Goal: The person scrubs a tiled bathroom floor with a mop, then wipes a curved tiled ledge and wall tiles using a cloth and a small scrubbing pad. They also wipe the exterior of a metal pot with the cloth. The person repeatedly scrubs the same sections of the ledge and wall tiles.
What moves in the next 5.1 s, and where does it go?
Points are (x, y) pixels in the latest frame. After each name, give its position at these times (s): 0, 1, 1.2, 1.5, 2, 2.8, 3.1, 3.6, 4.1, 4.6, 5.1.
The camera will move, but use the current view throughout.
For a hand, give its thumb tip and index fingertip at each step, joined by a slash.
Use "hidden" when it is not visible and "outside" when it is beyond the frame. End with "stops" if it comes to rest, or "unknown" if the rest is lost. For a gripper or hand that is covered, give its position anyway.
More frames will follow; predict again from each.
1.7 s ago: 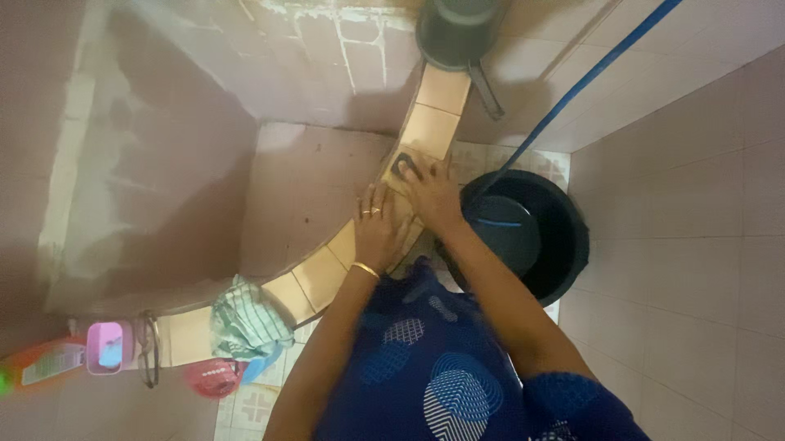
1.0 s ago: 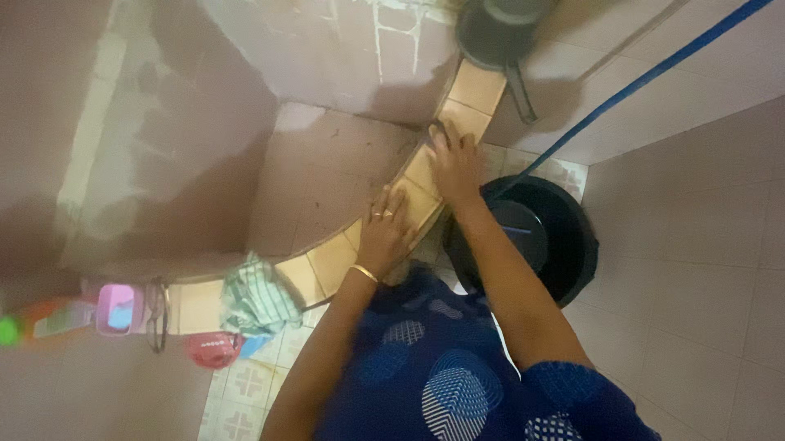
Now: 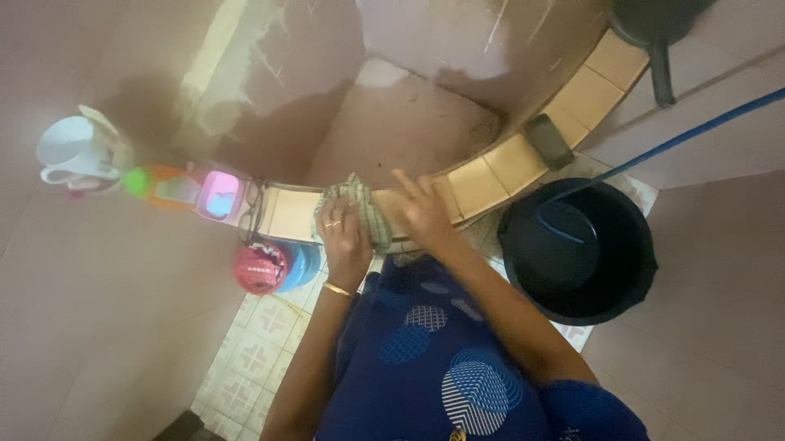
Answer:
green and white striped cloth: (356, 211) (395, 202) (452, 177) (556, 151) (666, 132) (628, 153) (655, 148) (623, 134) (575, 135) (545, 172) (588, 243)
grey pot with long handle: (654, 15) (654, 15) (654, 15) (654, 15) (654, 15) (613, 16) (644, 21) (728, 64) (678, 51) (660, 89) (733, 208)
left hand: (363, 222)/(355, 202) (389, 195)/(386, 194) (453, 167)/(450, 168) (558, 144)/(557, 141) (600, 136)/(599, 139) (587, 116)/(590, 125) (602, 125)/(605, 125) (608, 158)/(611, 150) (549, 180)/(551, 185) (515, 210)/(524, 209) (544, 253)/(549, 260)
right hand: (391, 211)/(387, 192) (380, 222)/(385, 183) (441, 193)/(451, 151) (543, 168)/(572, 128) (672, 129)/(696, 116) (638, 153)/(654, 136) (661, 148)/(679, 138) (629, 130)/(631, 125) (588, 118)/(579, 117) (555, 170)/(551, 171) (607, 232)/(616, 225)

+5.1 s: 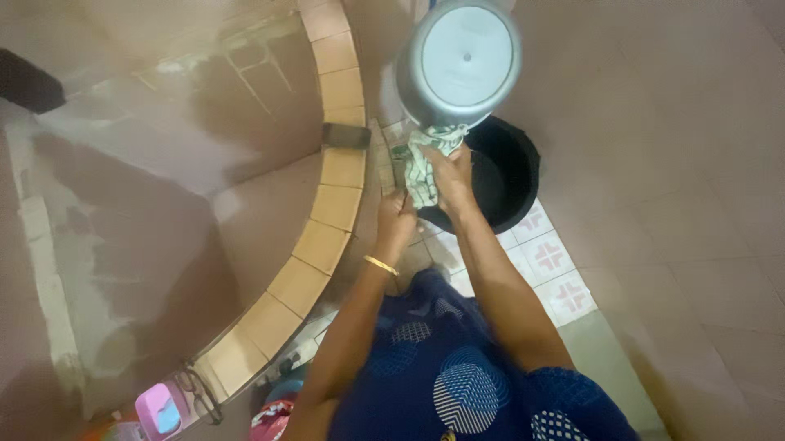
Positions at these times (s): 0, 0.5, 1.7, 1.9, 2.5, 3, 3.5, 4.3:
green and white striped cloth: (423, 163) (482, 188) (550, 272) (548, 273) (630, 283) (649, 235) (706, 214) (656, 223)
grey pot with long handle: (459, 66) (525, 89) (602, 180) (587, 182) (571, 160) (584, 185) (589, 204) (576, 207)
left hand: (414, 195)/(423, 197) (473, 208)/(477, 214) (578, 239)/(580, 234) (563, 242)/(568, 231) (548, 220)/(547, 221) (546, 235)/(548, 242) (535, 241)/(536, 236) (531, 251)/(536, 246)
right hand: (419, 146)/(419, 137) (479, 185)/(474, 175) (549, 263)/(554, 249) (550, 271)/(571, 250) (629, 281)/(645, 265) (609, 257)/(682, 216) (695, 220)/(721, 201) (653, 242)/(696, 210)

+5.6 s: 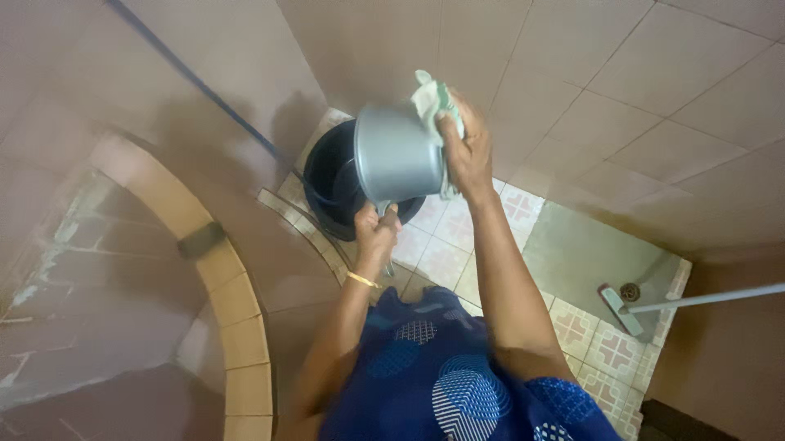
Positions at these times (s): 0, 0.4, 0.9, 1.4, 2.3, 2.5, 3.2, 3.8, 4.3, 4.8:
green and white striped cloth: (435, 110) (441, 134) (401, 149) (387, 140) (380, 142) (395, 140) (397, 149) (415, 134) (449, 164) (424, 145)
grey pot with long handle: (399, 152) (396, 153) (387, 144) (390, 170) (397, 180) (409, 182) (404, 185) (413, 185) (426, 194) (417, 193)
left hand: (396, 206)/(396, 201) (395, 206)/(398, 201) (395, 213)/(395, 189) (388, 219)/(390, 196) (395, 224)/(395, 201) (396, 228)/(399, 206) (394, 226)/(397, 208) (393, 233)/(393, 216) (399, 240)/(395, 236) (403, 209)/(398, 212)
right hand: (444, 115)/(438, 92) (450, 147)/(449, 121) (407, 175)/(397, 152) (397, 155)/(391, 128) (391, 152)/(389, 133) (399, 128)/(409, 135) (407, 166)/(410, 139) (422, 152)/(437, 131) (443, 147)/(439, 150) (431, 159)/(437, 145)

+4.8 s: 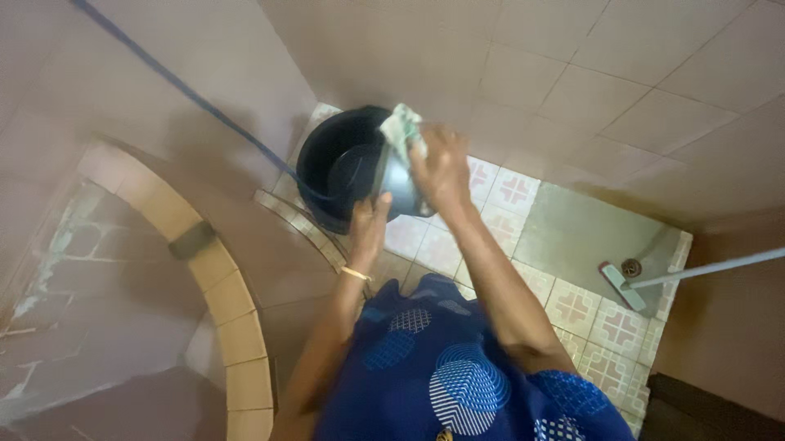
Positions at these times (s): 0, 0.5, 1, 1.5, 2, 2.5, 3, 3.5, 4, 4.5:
green and white striped cloth: (402, 130) (413, 148) (393, 153) (408, 157) (381, 172) (380, 151) (373, 154) (358, 144) (368, 160) (391, 139)
grey pot with long handle: (402, 180) (399, 183) (395, 196) (392, 197) (394, 206) (389, 192) (371, 176) (405, 153) (378, 127) (367, 133)
left hand: (389, 197)/(386, 201) (373, 200)/(376, 216) (374, 197)/(375, 213) (360, 205)/(364, 227) (346, 192)/(358, 217) (346, 180)/(370, 200) (334, 177)/(371, 192) (348, 173)/(372, 168) (362, 169)/(383, 175) (348, 177)/(370, 165)
right hand: (410, 144)/(416, 129) (418, 141)/(419, 142) (397, 170)/(401, 148) (409, 150)/(406, 153) (375, 170)/(358, 152) (384, 156)/(383, 137) (382, 183)/(378, 156) (357, 186)/(340, 168) (369, 208)/(358, 175) (394, 173)/(407, 133)

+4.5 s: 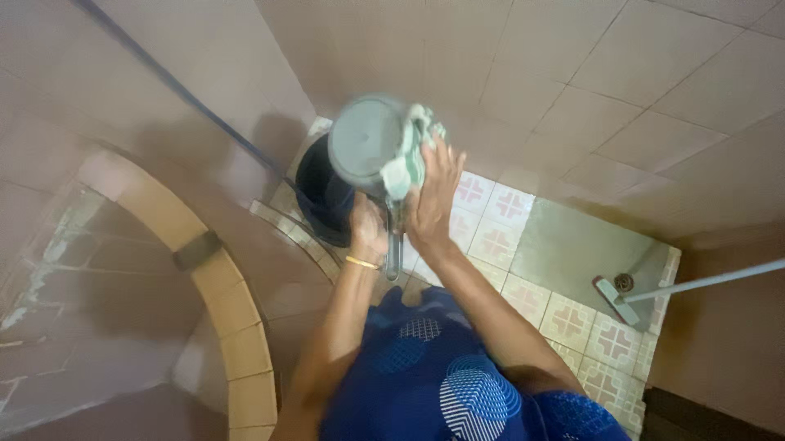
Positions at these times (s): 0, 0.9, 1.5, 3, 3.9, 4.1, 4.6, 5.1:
green and white striped cloth: (412, 149) (405, 141) (414, 146) (393, 210) (410, 223) (406, 218) (377, 182) (388, 180)
grey pot with long handle: (378, 145) (390, 194) (376, 177) (365, 149) (368, 160) (366, 151) (407, 157) (410, 167)
left hand: (359, 188)/(380, 176) (370, 211)/(394, 225) (367, 210)/(402, 221) (361, 185)/(377, 180) (397, 195)/(407, 202) (385, 193)/(394, 206) (413, 214)/(415, 221) (412, 225)/(403, 215)
right hand: (414, 183)/(428, 145) (406, 131)/(397, 131) (426, 166)/(428, 140) (390, 233)/(391, 188) (409, 213)/(404, 219) (408, 211)/(407, 209) (391, 187)/(384, 164) (392, 174)/(386, 157)

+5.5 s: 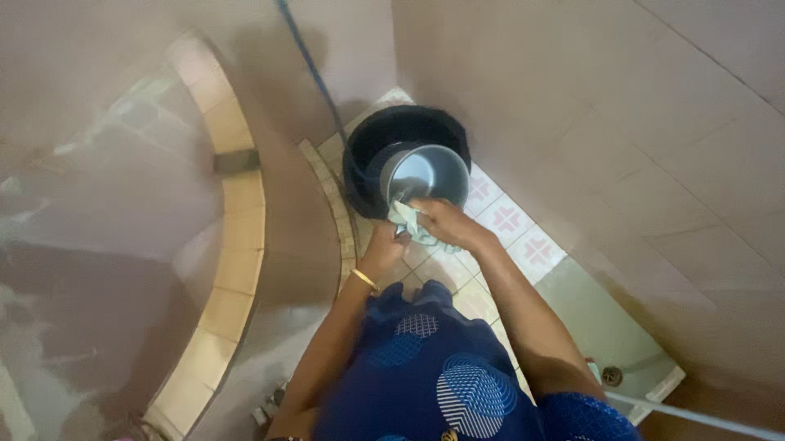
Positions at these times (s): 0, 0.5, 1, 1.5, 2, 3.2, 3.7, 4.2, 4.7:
green and white striped cloth: (407, 220) (290, 193) (182, 216) (155, 190) (187, 191) (126, 116) stops
grey pot with long handle: (426, 181) (333, 167) (248, 175) (159, 215) (139, 199) (164, 66) (188, 65) (183, 58) (163, 44)
left hand: (407, 238)/(408, 239) (344, 218)/(341, 226) (269, 230)/(267, 226) (205, 240)/(198, 238) (196, 216)/(186, 220) (225, 83)/(244, 92) (219, 133)/(213, 136) (220, 167)/(228, 177) (226, 171)/(202, 166)
right hand: (418, 219)/(408, 205) (331, 194)/(324, 187) (261, 217)/(254, 204) (233, 202)/(224, 188) (255, 218)/(232, 204) (228, 95)/(229, 88) (244, 93)/(239, 81) (236, 70)/(233, 68) (217, 91)/(209, 79)

